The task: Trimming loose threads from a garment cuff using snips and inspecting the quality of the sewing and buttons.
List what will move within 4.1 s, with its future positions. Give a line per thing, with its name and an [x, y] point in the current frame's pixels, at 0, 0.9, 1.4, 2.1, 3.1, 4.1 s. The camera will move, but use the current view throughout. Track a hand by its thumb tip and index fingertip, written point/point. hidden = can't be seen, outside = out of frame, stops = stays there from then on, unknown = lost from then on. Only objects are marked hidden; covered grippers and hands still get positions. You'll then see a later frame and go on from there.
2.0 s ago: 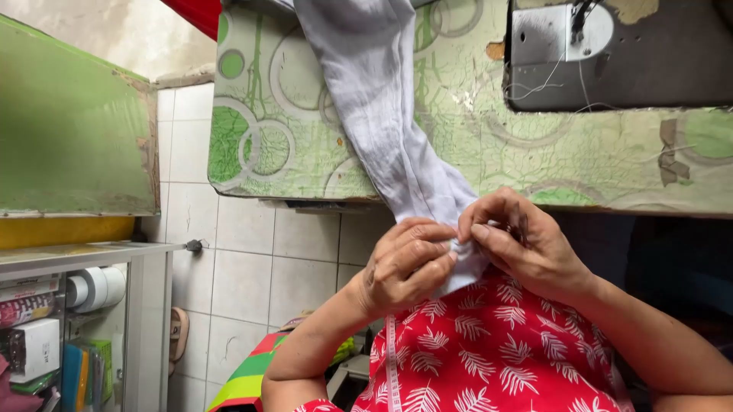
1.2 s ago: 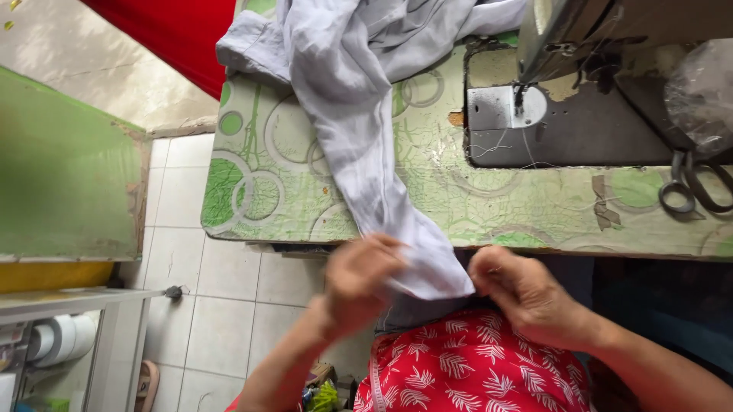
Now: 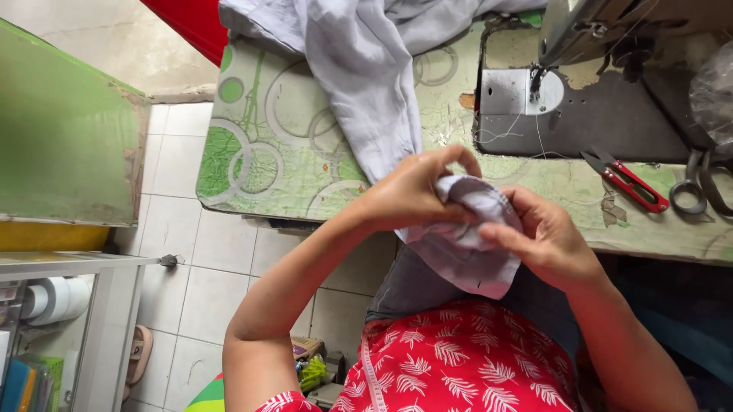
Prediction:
pale lavender long-sleeved shirt: [376, 103] [376, 127] [373, 134] [372, 139] [375, 139] [356, 111]
left hand: [463, 222]/[473, 183] [459, 225]/[468, 186] [460, 222]/[462, 184] [470, 235]/[467, 183] [449, 236]/[462, 217] [423, 208]/[435, 190]
right hand: [485, 232]/[478, 205] [501, 219]/[500, 199] [478, 229]/[495, 221] [476, 223]/[480, 225] [472, 239]/[485, 226] [473, 237]/[486, 236]

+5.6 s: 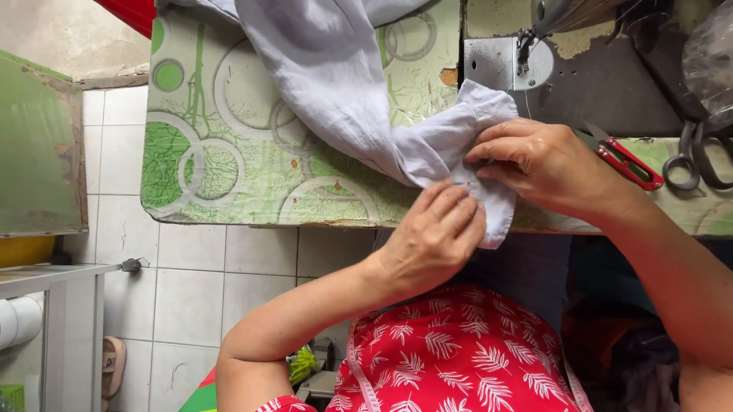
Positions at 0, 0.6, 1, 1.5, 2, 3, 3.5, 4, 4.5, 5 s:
pale lavender long-sleeved shirt: [338, 92] [346, 101] [344, 105] [342, 106] [339, 100] stops
left hand: [478, 216]/[481, 210] [492, 253]/[477, 226] [460, 230]/[462, 183] [448, 199]/[448, 201] [462, 192]/[470, 171] [453, 170]/[454, 164] [463, 169]/[459, 172] [470, 180]/[462, 185] [461, 175]/[458, 174] [463, 186]/[461, 167]
right hand: [480, 172]/[469, 160] [469, 202]/[473, 163] [478, 205]/[478, 165] [495, 191]/[483, 182] [516, 175]/[511, 162] [501, 155]/[490, 133] [486, 183]/[483, 168] [476, 184]/[479, 179] [477, 196]/[484, 188] [470, 189]/[474, 162]

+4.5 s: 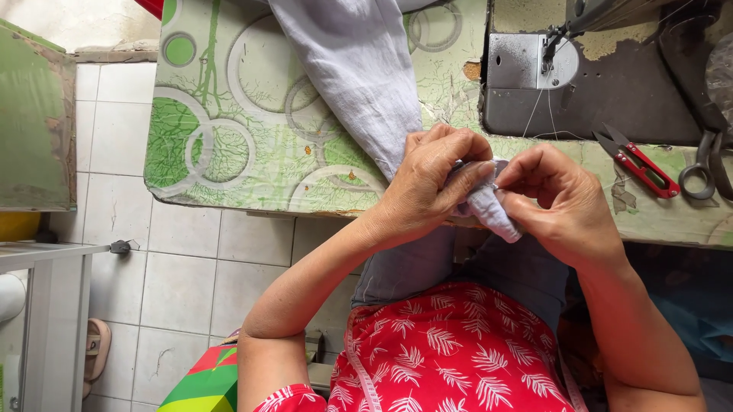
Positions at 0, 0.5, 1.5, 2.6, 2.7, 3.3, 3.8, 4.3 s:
pale lavender long-sleeved shirt: [364, 80] [363, 79] [328, 5] outside outside outside outside outside
left hand: [488, 169]/[484, 169] [488, 181]/[489, 161] [467, 103]/[465, 95] [537, 70]/[550, 76] [556, 108]/[539, 108] [517, 114]/[522, 109] [519, 115]/[521, 105] [528, 127]/[523, 107]
right hand: [498, 193]/[506, 185] [492, 185]/[498, 158] [475, 126]/[481, 132] [543, 126]/[529, 117] [552, 129]/[542, 125] [580, 249]/[549, 267] [455, 275]/[445, 273] [450, 289]/[442, 284]

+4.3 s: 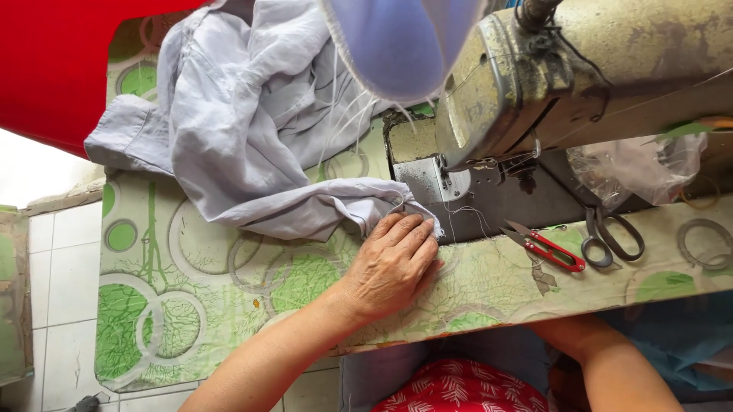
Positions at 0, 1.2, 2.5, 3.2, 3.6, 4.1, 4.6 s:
pale lavender long-sleeved shirt: [252, 137] [254, 153] [268, 165] [274, 156] [281, 157] [280, 179] [282, 177]
left hand: [442, 257]/[434, 240] [442, 255]/[443, 235] [454, 223]/[456, 202] [451, 203]/[447, 194] stops
right hand: [440, 374]/[432, 370] [493, 232]/[468, 209] [491, 206]/[454, 193] [491, 204]/[459, 191] [496, 210]/[459, 189] [498, 219]/[459, 191] [496, 211]/[460, 190]

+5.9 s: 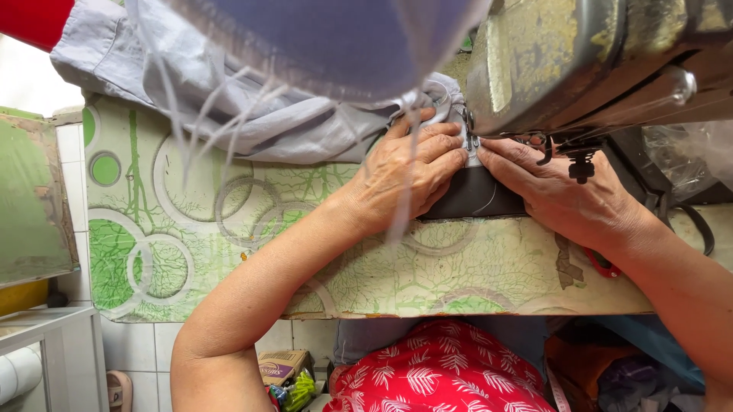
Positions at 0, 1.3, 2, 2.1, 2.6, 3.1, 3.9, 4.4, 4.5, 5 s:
pale lavender long-sleeved shirt: [263, 114] [252, 75] [221, 89] [215, 89] [175, 123] [176, 172] [177, 207] [188, 198] [151, 252] [191, 207]
red thread snips: [600, 261] [600, 261] [586, 239] [580, 234] [589, 237] [397, 273] [403, 337] [443, 289] [450, 280] [563, 255]
left hand: [455, 164]/[465, 154] [463, 125]/[460, 124] [440, 137]/[424, 132] [420, 130]/[405, 129] [329, 235]/[319, 239] [363, 286]/[363, 285] [373, 314]/[374, 311] [365, 327]/[370, 322] [327, 364]/[328, 361] [364, 322]/[357, 331]
right hand: [535, 182]/[484, 149] [596, 149]/[608, 162] [567, 242]/[591, 207] [579, 232]/[589, 204] [605, 231]/[586, 205] [407, 264]/[409, 254] [398, 336]/[405, 323] [408, 304]/[413, 294] [452, 283]/[454, 271] [457, 333]/[440, 285]

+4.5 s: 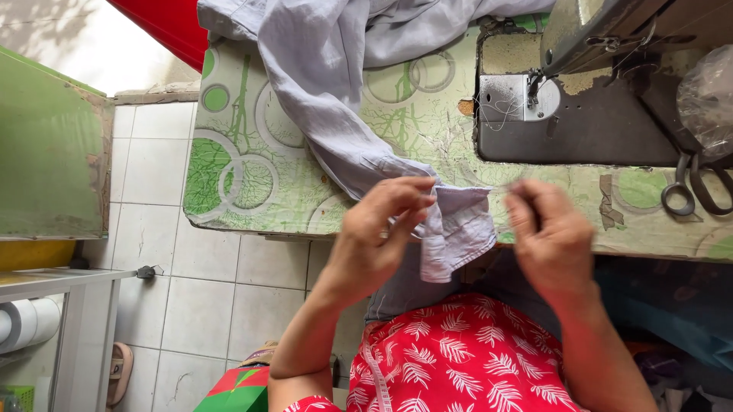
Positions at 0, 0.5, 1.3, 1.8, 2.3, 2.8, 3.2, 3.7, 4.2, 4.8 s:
pale lavender long-sleeved shirt: [321, 92] [320, 98] [333, 98] [337, 115] [333, 136] [339, 149] [352, 180] [358, 185] stops
red thread snips: [512, 190] [604, 187] stops
left hand: [425, 210]/[428, 206] [435, 220]/[429, 225] [422, 198]/[420, 176] [383, 221]/[363, 204] [409, 236]/[411, 206] [421, 272]/[415, 234] [408, 293]/[412, 300] [406, 309]/[413, 290] [413, 288]/[413, 294] [410, 309]/[411, 310]
right hand: [511, 196]/[514, 186] [511, 240]/[505, 190] [460, 221]/[459, 176] [464, 176]/[459, 179] [451, 248]/[436, 204] [448, 249]/[448, 234] [458, 272]/[459, 275] [462, 266]/[456, 270] [467, 279]/[459, 278] [456, 295]/[453, 289]

